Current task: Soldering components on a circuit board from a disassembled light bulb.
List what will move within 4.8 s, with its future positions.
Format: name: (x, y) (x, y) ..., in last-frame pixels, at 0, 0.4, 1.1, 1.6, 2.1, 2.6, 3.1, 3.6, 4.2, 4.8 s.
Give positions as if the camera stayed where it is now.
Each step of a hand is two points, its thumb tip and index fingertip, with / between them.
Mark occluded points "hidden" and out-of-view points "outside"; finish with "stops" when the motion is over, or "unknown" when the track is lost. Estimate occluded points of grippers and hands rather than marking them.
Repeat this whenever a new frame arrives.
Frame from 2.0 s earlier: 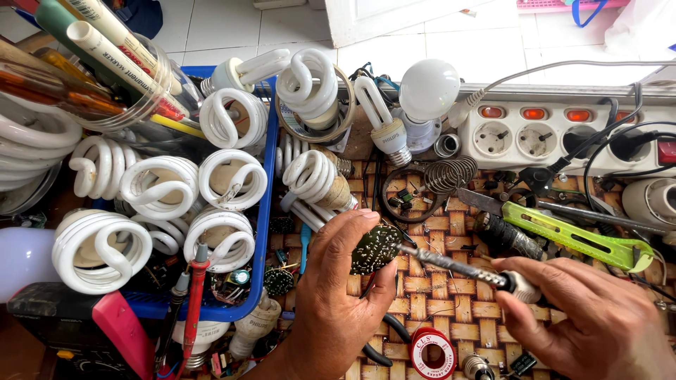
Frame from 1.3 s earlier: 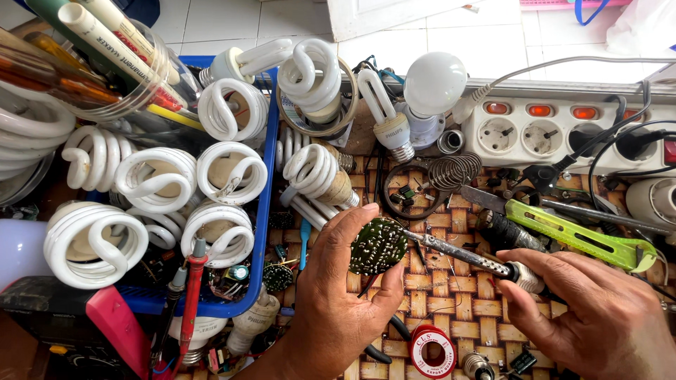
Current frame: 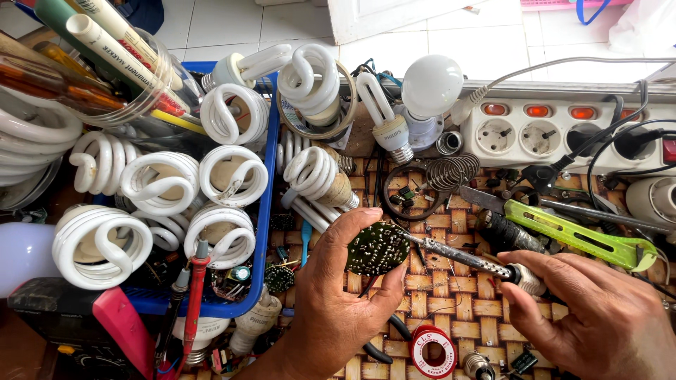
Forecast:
left hand: (400, 261)/(373, 214) (397, 264)/(372, 215) (398, 261)/(372, 215) (396, 263)/(369, 214) (399, 264)/(374, 210) (397, 263)/(376, 209) (399, 271)/(370, 199) (386, 251)/(362, 205) (383, 252)/(369, 204) (386, 253)/(376, 207)

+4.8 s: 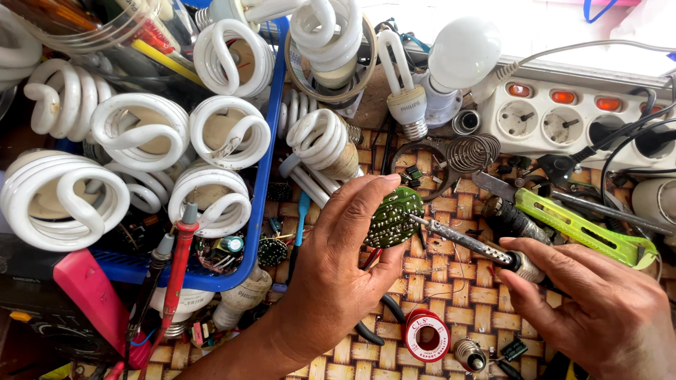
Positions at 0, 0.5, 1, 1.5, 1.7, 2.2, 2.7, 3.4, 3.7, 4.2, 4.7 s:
left hand: (396, 233)/(394, 182) (395, 236)/(394, 182) (395, 235)/(397, 184) (394, 235)/(387, 180) (394, 231)/(392, 177) (402, 233)/(375, 178) (402, 231)/(382, 184) (400, 229)/(392, 185) stops
right hand: (500, 269)/(509, 241) (501, 270)/(511, 241) (506, 272)/(511, 241) (514, 276)/(513, 247) (517, 273)/(520, 236) (512, 274)/(514, 241) (510, 274)/(509, 242) (507, 273)/(508, 241) (504, 272)/(507, 241) stops

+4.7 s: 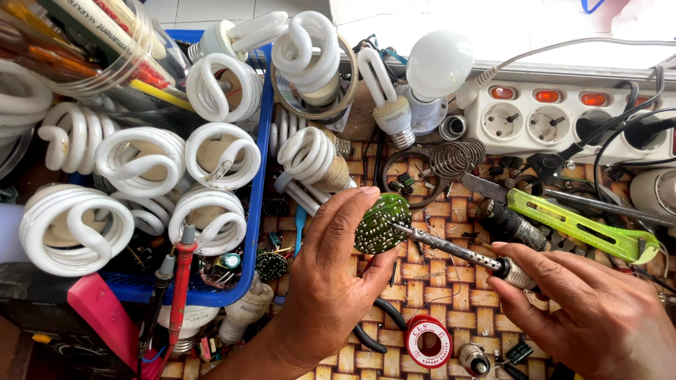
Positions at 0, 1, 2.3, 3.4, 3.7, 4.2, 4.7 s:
round green circuit board: (382, 223) (376, 225) (379, 228) (380, 226) (375, 223) (394, 232) (398, 234)
soldering iron: (495, 264) (491, 270) (487, 271) (486, 270) (496, 268) (486, 274) (489, 275)
left hand: (393, 238)/(373, 195) (397, 241)/(366, 191) (400, 242)/(375, 199) (398, 243)/(375, 195) (400, 244)/(364, 197) (402, 255)/(387, 201) (404, 257)/(390, 203)
right hand: (496, 274)/(501, 242) (491, 280)/(495, 249) (487, 283)/(493, 250) (487, 287)/(494, 247) (499, 283)/(497, 247) (487, 283)/(486, 253) (490, 282)/(486, 251)

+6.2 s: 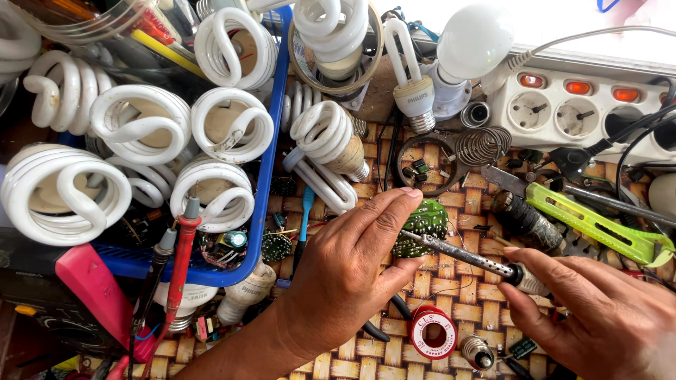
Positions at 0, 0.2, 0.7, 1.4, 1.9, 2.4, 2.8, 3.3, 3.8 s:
round green circuit board: (418, 228) (419, 228) (421, 231) (422, 231) (421, 229) (421, 229) (421, 227) (423, 227) (406, 209)
soldering iron: (507, 271) (508, 272) (509, 272) (510, 271) (512, 270) (510, 269) (512, 270) (512, 269) (554, 253)
left hand: (419, 254)/(415, 196) (418, 255)/(413, 195) (421, 256)/(415, 195) (419, 257)/(415, 197) (414, 254)/(416, 196) (420, 255)/(417, 195) (421, 255)/(419, 193) (421, 253)/(419, 192) (413, 241)/(395, 171)
right hand: (504, 276)/(512, 244) (506, 276)/(515, 244) (504, 278)/(516, 245) (507, 278)/(518, 248) (505, 276)/(515, 247) (506, 277)/(514, 248) (508, 276)/(519, 249) (508, 277)/(519, 250) (550, 271)/(556, 239)

